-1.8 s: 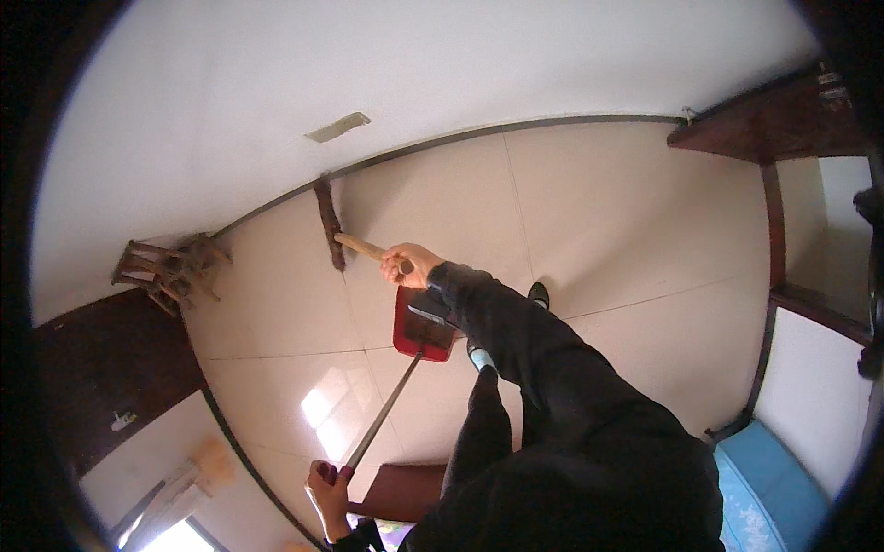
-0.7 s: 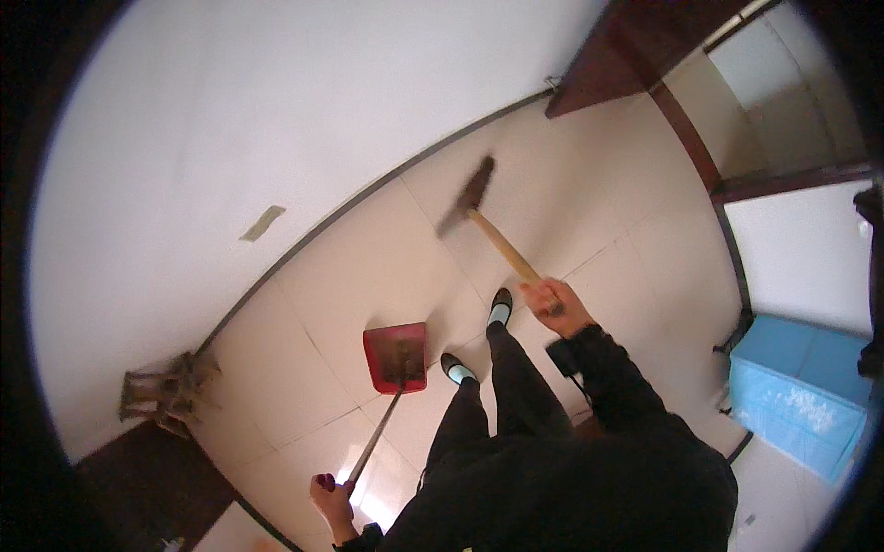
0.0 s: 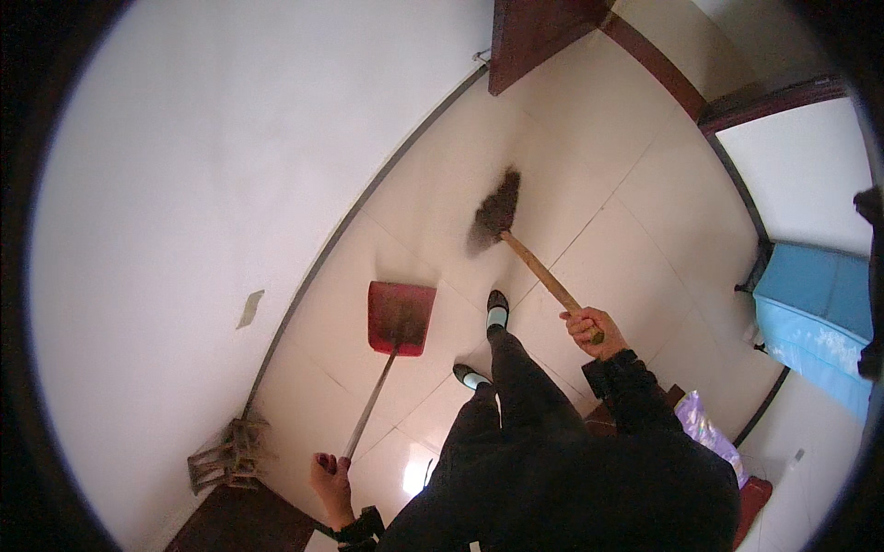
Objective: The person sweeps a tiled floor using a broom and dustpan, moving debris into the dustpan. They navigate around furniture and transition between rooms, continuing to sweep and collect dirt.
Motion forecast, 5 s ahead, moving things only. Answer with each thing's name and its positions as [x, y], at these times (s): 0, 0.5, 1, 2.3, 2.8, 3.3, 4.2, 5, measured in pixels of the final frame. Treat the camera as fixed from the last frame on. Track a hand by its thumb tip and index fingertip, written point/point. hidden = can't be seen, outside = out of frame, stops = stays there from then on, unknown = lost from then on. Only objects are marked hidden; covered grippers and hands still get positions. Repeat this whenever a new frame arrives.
wooden-handled broom with dark bristles: [506, 235] [467, 127] [580, 209] [605, 327] [542, 439] [614, 274] [620, 382] [715, 317]
red long-handled dustpan: [399, 327] [447, 266] [479, 269] [530, 283] [569, 239] [570, 227] [576, 237] [642, 269]
left hand: [340, 462]/[328, 465] [328, 427]/[313, 428] [344, 386]/[325, 382] [387, 287]/[385, 265] [459, 191]/[465, 175] [467, 163]/[474, 149] [463, 166]/[468, 146] [571, 168]/[585, 142]
right hand: [573, 311]/[559, 312] [522, 183]/[506, 188] [639, 300]/[626, 300] [570, 444]/[565, 448] [531, 457]/[529, 463] [578, 267]/[577, 274] [584, 360]/[589, 361] [662, 350]/[663, 354]

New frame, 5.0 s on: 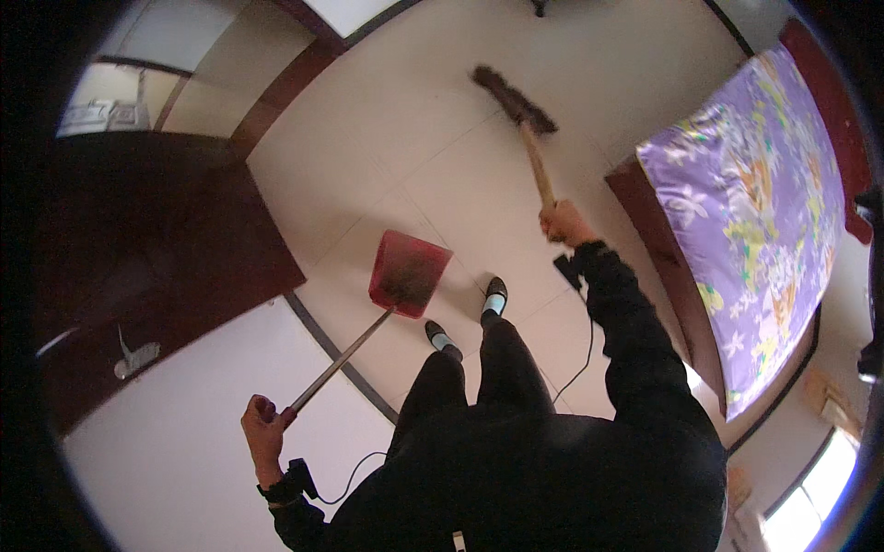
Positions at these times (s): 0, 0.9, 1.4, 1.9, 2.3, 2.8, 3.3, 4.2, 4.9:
wooden-handled broom with dark bristles: [525, 124] [455, 267] [397, 254] [403, 301] [459, 279] [425, 322] [413, 297] [518, 343] [571, 207]
red long-handled dustpan: [406, 280] [346, 332] [323, 354] [312, 367] [315, 364] [303, 380] [308, 380] [340, 350] [421, 172]
left hand: [289, 414]/[270, 414] [316, 393]/[311, 382] [308, 413]/[304, 407] [308, 411]/[302, 402] [303, 421]/[297, 411] [301, 425]/[296, 422] [299, 424]/[295, 419] [281, 414]/[271, 400] [251, 269]/[242, 249]
right hand: [538, 224]/[544, 224] [508, 366]/[517, 367] [487, 328]/[497, 332] [471, 369]/[480, 363] [530, 366]/[537, 364] [474, 397]/[483, 399] [472, 381]/[478, 382] [537, 426]/[540, 433] [520, 248]/[520, 252]

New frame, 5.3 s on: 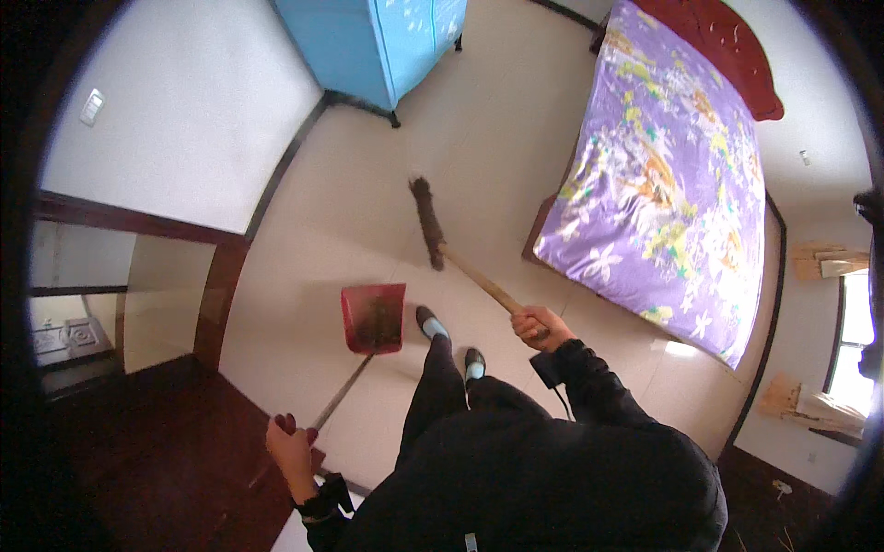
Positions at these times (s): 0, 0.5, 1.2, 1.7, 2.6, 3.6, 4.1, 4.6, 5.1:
wooden-handled broom with dark bristles: [442, 247] [481, 188] [548, 108] [522, 95] [568, 29] outside outside outside outside
red long-handled dustpan: [373, 326] [366, 249] [407, 156] [446, 104] [526, 21] outside outside stops
left hand: [301, 429]/[290, 418] [290, 368]/[277, 359] [303, 226]/[292, 217] [345, 136]/[338, 126] [465, 2]/outside outside outside outside outside
right hand: [520, 309]/[525, 314] [448, 252]/[452, 246] [547, 155]/[548, 157] [508, 134]/[510, 139] [570, 45]/[571, 47] [584, 3]/[586, 4] outside outside outside

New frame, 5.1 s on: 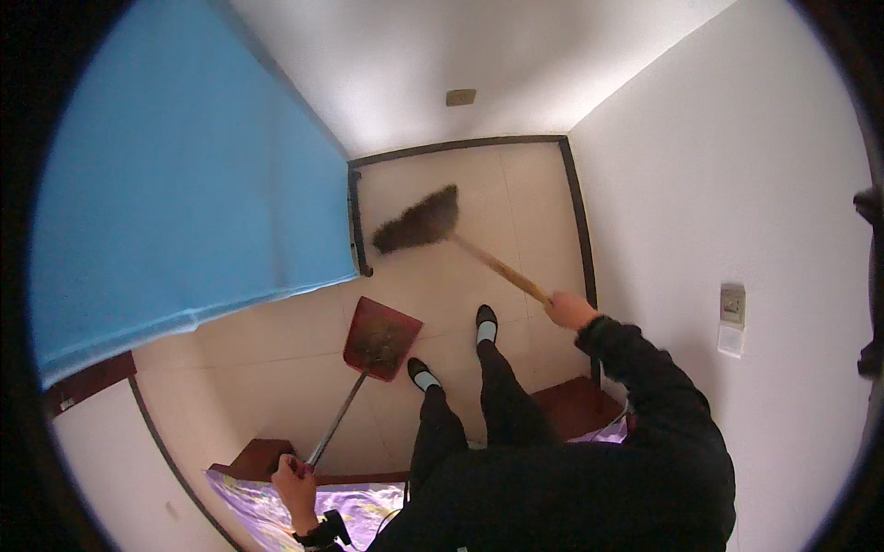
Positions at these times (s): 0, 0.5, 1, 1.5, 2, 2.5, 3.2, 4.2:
wooden-handled broom with dark bristles: [453, 236] [489, 176] [561, 177] [538, 269] [517, 210] [525, 280] [499, 316] [508, 346]
left hand: [306, 467]/[297, 468] [300, 467]/[288, 468] [297, 464]/[285, 466] [301, 463]/[287, 466] [303, 467]/[289, 468] [299, 462]/[286, 458] [303, 459]/[291, 452] outside
right hand: [549, 304]/[557, 309] [584, 223]/[593, 227] [618, 250]/[626, 263] [583, 380]/[591, 382] [530, 317]/[534, 320] [577, 395]/[580, 399] [516, 416]/[520, 417] [562, 421]/[568, 425]

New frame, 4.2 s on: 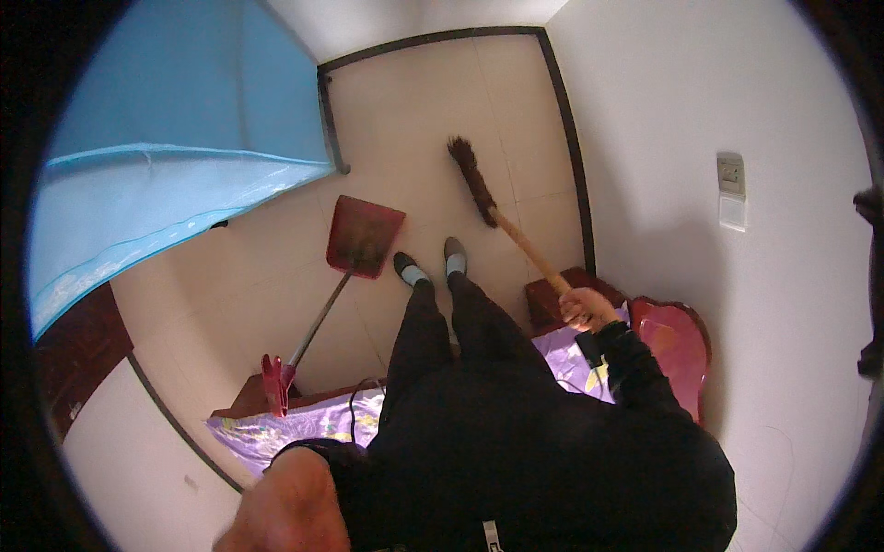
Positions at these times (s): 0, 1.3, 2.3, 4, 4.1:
wooden-handled broom with dark bristles: [495, 213] [442, 173] [550, 210] [285, 303] [279, 307]
red long-handled dustpan: [362, 244] [362, 244] [362, 244] [265, 317] [262, 318]
left hand: [241, 536]/[220, 531] outside outside [220, 432]/[217, 438] [218, 431]/[215, 437]
right hand: [562, 295]/[568, 299] [539, 259]/[540, 254] [549, 258]/[553, 269] [330, 356]/[337, 358] [328, 355]/[336, 358]

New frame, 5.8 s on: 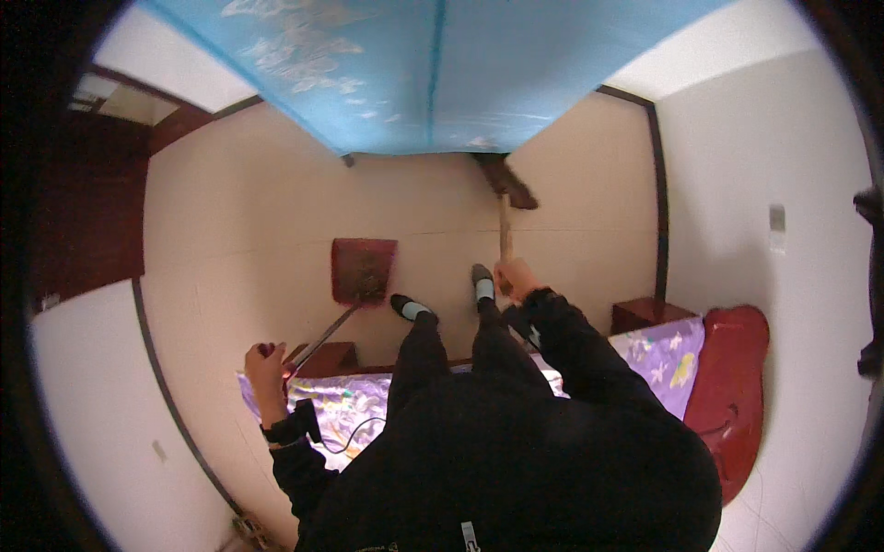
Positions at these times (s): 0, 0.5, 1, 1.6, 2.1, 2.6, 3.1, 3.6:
wooden-handled broom with dark bristles: [506, 197] [434, 173] [425, 164] [487, 242] [501, 263] [276, 262] [293, 227] [304, 224]
red long-handled dustpan: [362, 277] [333, 270] [342, 259] [344, 270] [274, 282] [198, 310] [201, 321] [178, 295]
left hand: [281, 345]/[278, 353] [291, 365]/[281, 372] [280, 363]/[273, 371] [272, 364]/[265, 372] [225, 415]/[227, 422] [212, 445]/[217, 449] [208, 443]/[213, 448] [163, 411]/[166, 421]
right hand: [495, 276]/[497, 277] [424, 265]/[428, 270] [457, 254]/[463, 257] [558, 343]/[560, 344] [500, 282]/[503, 285] [300, 279]/[306, 278] [376, 265]/[382, 263] [336, 260]/[338, 261]

